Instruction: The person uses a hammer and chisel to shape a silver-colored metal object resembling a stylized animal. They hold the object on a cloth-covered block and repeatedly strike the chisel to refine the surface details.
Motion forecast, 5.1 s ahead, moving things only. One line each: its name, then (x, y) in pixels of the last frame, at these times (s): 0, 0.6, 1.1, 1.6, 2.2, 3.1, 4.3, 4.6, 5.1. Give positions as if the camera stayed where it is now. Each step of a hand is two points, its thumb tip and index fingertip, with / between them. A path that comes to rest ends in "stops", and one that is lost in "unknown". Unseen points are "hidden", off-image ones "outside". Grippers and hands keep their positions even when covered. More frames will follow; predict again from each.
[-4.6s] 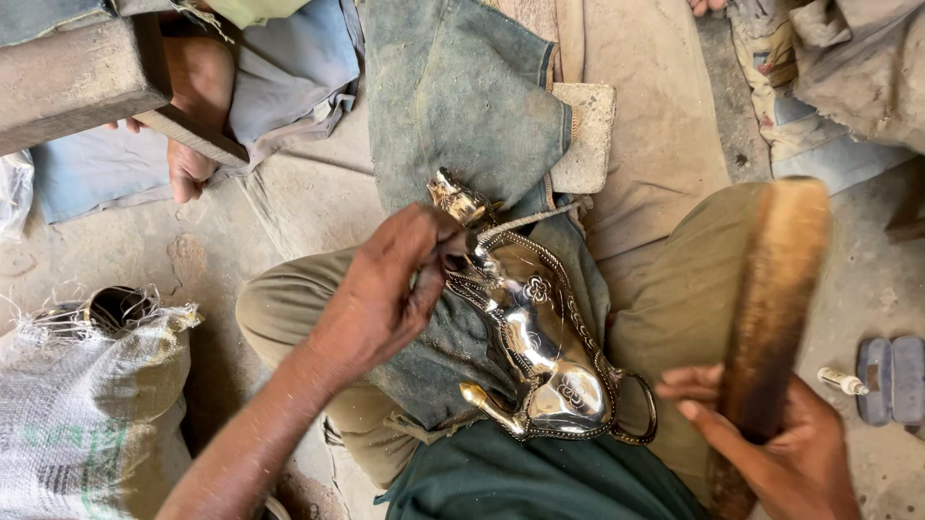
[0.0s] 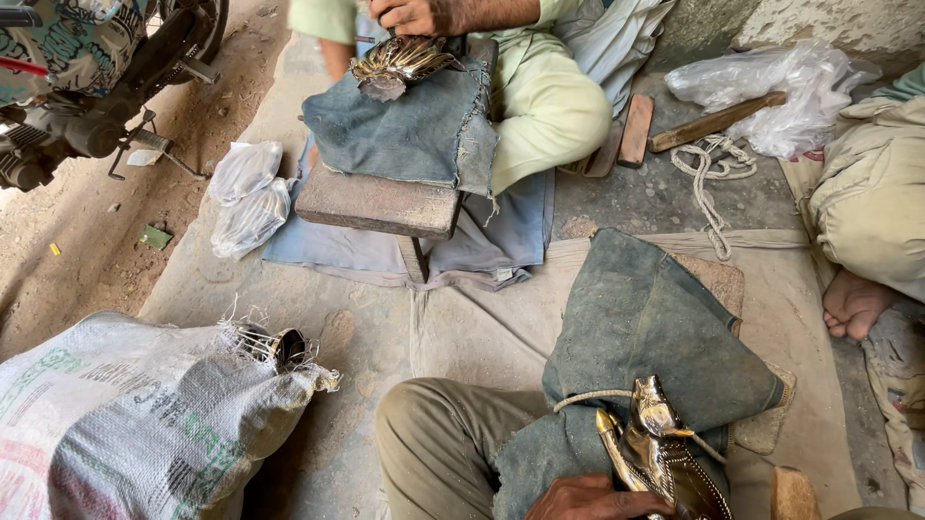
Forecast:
shiny metal animal figurine: (668, 469) (665, 468) (670, 510) (664, 510) outside outside outside outside outside
small steel chisel: hidden hidden outside outside outside (608, 413) (539, 432) hidden hidden
left hand: outside/(661, 504) outside/(657, 501) outside outside outside/(651, 491) (628, 414)/(634, 389) (565, 426)/(563, 406) (588, 436)/(572, 454) (583, 427)/(570, 389)

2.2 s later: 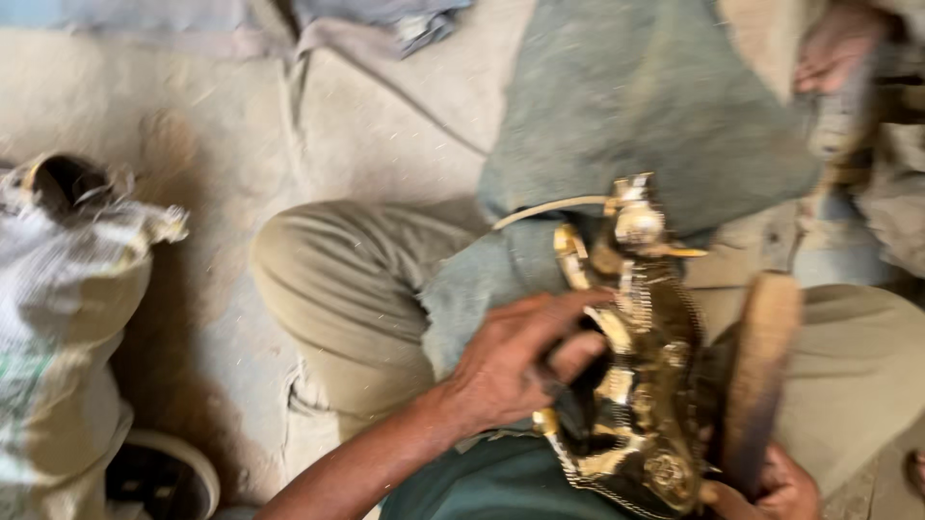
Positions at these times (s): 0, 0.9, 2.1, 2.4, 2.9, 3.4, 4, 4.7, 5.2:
shiny metal animal figurine: (639, 368) (644, 343) (604, 336) (607, 366) (585, 357) (560, 313) (580, 338) (613, 357) (569, 382)
wooden mallet stick: (754, 390) (553, 446) (820, 442) (815, 469) outside (386, 450) (712, 345) (679, 325) (624, 337)
small steel chisel: (556, 387) (556, 216) (478, 253) hidden hidden hidden (525, 214) (553, 235) (506, 281)
left hand: (604, 348)/(608, 300) (580, 214)/(589, 183) (511, 243)/(507, 216) (534, 245)/(512, 262) (530, 240)/(509, 190) (564, 213)/(567, 154) (561, 208)/(560, 204) (601, 244)/(589, 218) (541, 294)/(536, 267)
right hand: (696, 470)/(712, 422) (641, 484)/(663, 449) (666, 448)/(685, 445) (640, 467)/(677, 448) outside/(505, 479) (467, 479)/(495, 436) (645, 381)/(656, 355) (613, 377)/(629, 348) (579, 399)/(593, 362)

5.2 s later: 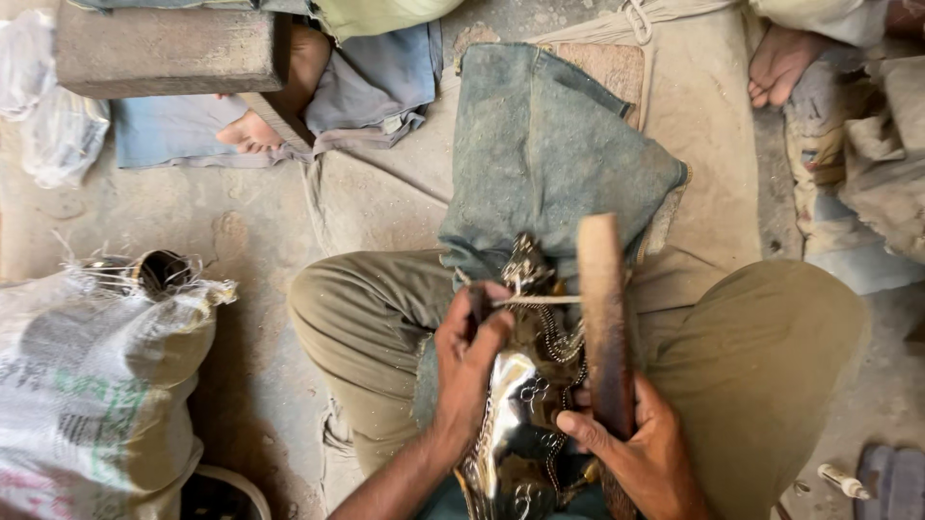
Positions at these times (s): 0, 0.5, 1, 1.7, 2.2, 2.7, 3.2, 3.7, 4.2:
shiny metal animal figurine: (528, 390) (513, 374) (506, 376) stops
wooden mallet stick: (607, 354) (603, 308) (810, 365) (774, 361) (760, 384) (829, 376) (766, 390) (836, 386) (756, 409)
small steel chisel: (476, 309) (479, 281) (507, 334) (570, 366) (583, 370) (584, 369) (585, 372) (589, 374) (594, 378)
left hand: (504, 317)/(504, 296) (522, 287)/(509, 270) (513, 359)/(520, 324) (560, 395)/(580, 350) (567, 401)/(591, 348) (567, 401)/(592, 349) (568, 402)/(602, 350) (571, 404)/(605, 352) (572, 411)/(614, 362)
right hand: (567, 416)/(584, 382) (568, 372)/(586, 347) (717, 429)/(746, 383) (773, 429)/(783, 389) (783, 436)/(798, 388) (796, 432)/(793, 401) (786, 438)/(792, 405) (791, 458)/(794, 418) (787, 456)/(791, 420)

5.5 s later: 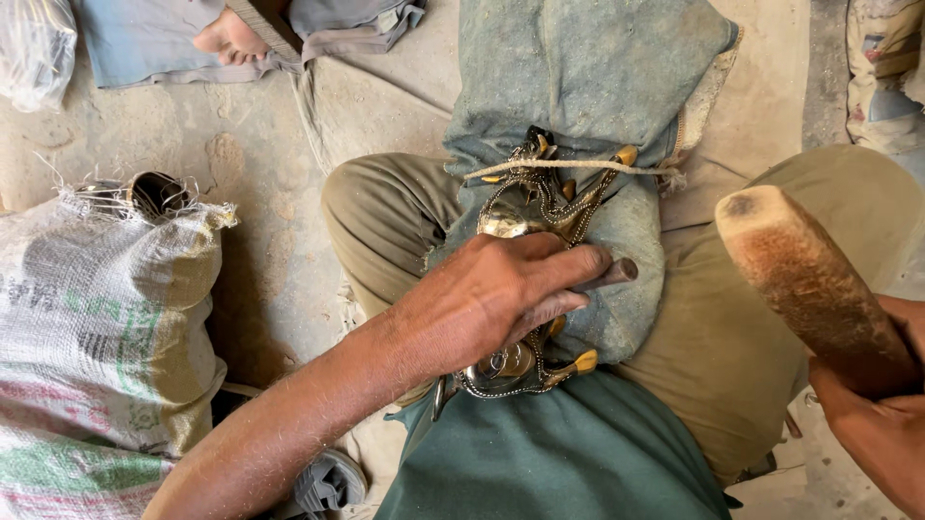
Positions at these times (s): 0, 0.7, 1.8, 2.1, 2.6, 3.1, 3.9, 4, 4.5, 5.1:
wooden mallet stick: (818, 296) (752, 305) (877, 332) (883, 341) (890, 286) (769, 303) (836, 295) (861, 365) (842, 267) (878, 347)
left hand: (586, 305)/(606, 262) (586, 308)/(617, 254) (587, 301)/(625, 247) (586, 303)/(621, 249) (584, 302)/(612, 252) (583, 304)/(617, 252) (592, 306)/(635, 254) (592, 305)/(635, 255) (583, 304)/(613, 251) (580, 315)/(604, 272)
right hand: (817, 357)/(816, 334) (798, 347)/(817, 294) (812, 338)/(838, 301) (803, 333)/(831, 315) (806, 349)/(818, 303) (801, 338)/(826, 305) (788, 352)/(821, 321) (799, 355)/(832, 324) (812, 339)/(824, 321) (807, 349)/(836, 321)

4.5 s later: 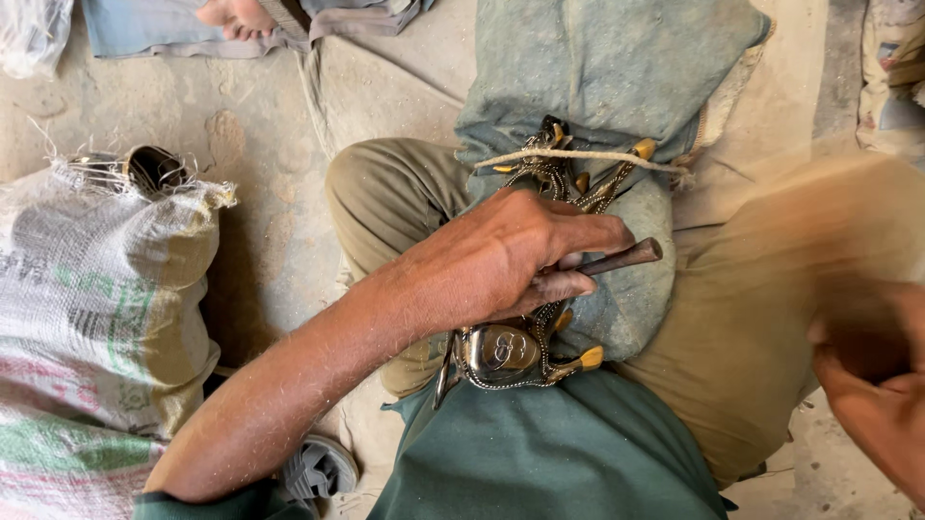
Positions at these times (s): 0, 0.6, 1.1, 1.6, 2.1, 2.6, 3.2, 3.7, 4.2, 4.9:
wooden mallet stick: (846, 274) (880, 356) (864, 319) (756, 370) (871, 340) (872, 395) (752, 204) (737, 185) (787, 119) (758, 168)
small steel chisel: (619, 260) (613, 280) (629, 287) (628, 309) (391, 226) (524, 202) (527, 212) (537, 209) (548, 207) (554, 204)
left hand: (590, 300)/(624, 246) (587, 311)/(615, 267) (602, 312)/(643, 269) (587, 288)/(626, 280) (399, 236)/(389, 217) (549, 242)/(524, 218) (548, 243)/(527, 197) (553, 249)/(539, 196) (556, 249)/(544, 200) (560, 249)/(552, 186)
right hand: (811, 346)/(824, 328) (808, 355)/(839, 328) (793, 380)/(823, 352) (759, 431)/(790, 385) (783, 368)/(819, 365) (835, 361)/(854, 314) (839, 233)/(827, 234) (851, 260)/(832, 233) (857, 268)/(841, 247) (845, 261)/(826, 240)

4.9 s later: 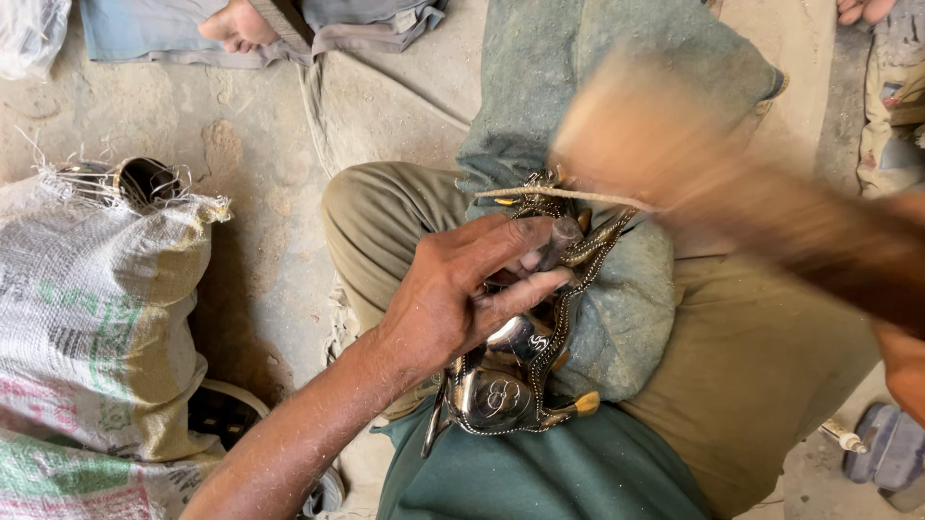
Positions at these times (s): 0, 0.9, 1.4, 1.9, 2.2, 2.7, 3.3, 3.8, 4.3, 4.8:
wooden mallet stick: (759, 202) (735, 248) (753, 225) (899, 160) (869, 365) (876, 323) (816, 101) (794, 88) outside (826, 62)
small steel chisel: (556, 244) (554, 263) (566, 247) (572, 250) (499, 188) (557, 215) (553, 220) (540, 207) (537, 202) (532, 203)
left hand: (561, 290)/(556, 226) (559, 298)/(566, 239) (562, 289)/(567, 231) (564, 292)/(575, 230) (531, 234)/(521, 196) (557, 264)/(556, 190) (558, 262)/(550, 190) (554, 253)/(541, 184) (552, 249)/(538, 179) (548, 245)/(532, 180)
right hand: (842, 300)/(824, 278) (825, 294)/(806, 268) (828, 286)/(810, 249) (818, 294)/(830, 269) (801, 330)/(859, 303) (816, 289)/(859, 264) (817, 254)/(820, 222) (829, 215)/(809, 200) (861, 98)/(856, 75) (849, 114)/(833, 85)

